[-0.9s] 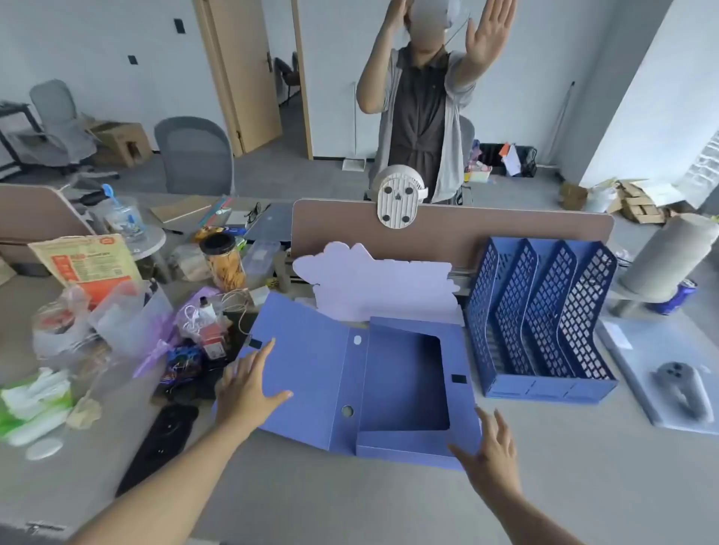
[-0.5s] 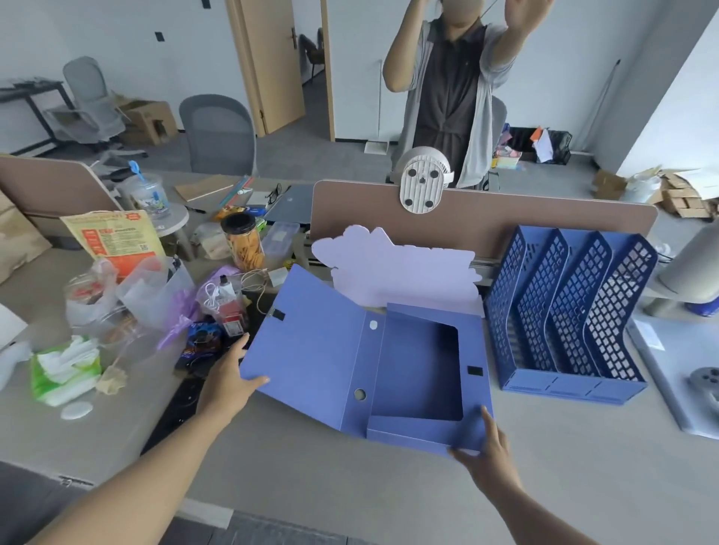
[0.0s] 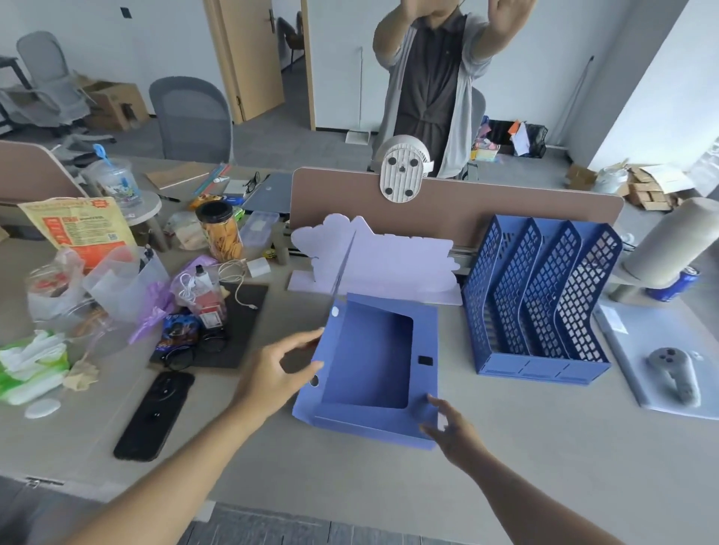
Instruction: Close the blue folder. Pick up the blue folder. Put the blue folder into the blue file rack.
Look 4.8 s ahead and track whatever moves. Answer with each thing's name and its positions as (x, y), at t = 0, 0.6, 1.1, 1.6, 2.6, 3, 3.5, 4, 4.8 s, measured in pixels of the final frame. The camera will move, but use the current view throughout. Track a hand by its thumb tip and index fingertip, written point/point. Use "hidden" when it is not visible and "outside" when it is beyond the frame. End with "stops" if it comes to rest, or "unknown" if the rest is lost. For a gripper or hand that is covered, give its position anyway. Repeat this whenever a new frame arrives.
blue box folder: (368, 365) (380, 356) (383, 361) (386, 367) (392, 332) (454, 285) (582, 290) (575, 259) (528, 253)
left hand: (317, 368)/(320, 333) (388, 376)/(369, 328) (373, 377)/(330, 339) (375, 387)/(339, 341) (379, 360)/(344, 310) (426, 327)/(402, 267) (556, 309)/(533, 257) (600, 255)/(564, 209) (521, 302)/(518, 245)
right hand: (422, 431)/(427, 403) (426, 342)/(420, 342) (420, 392)/(432, 359) (422, 411)/(431, 378) (422, 358)/(440, 333) (504, 280)/(538, 263) (624, 298)/(675, 287) (581, 276)/(626, 270) (518, 301)/(553, 294)

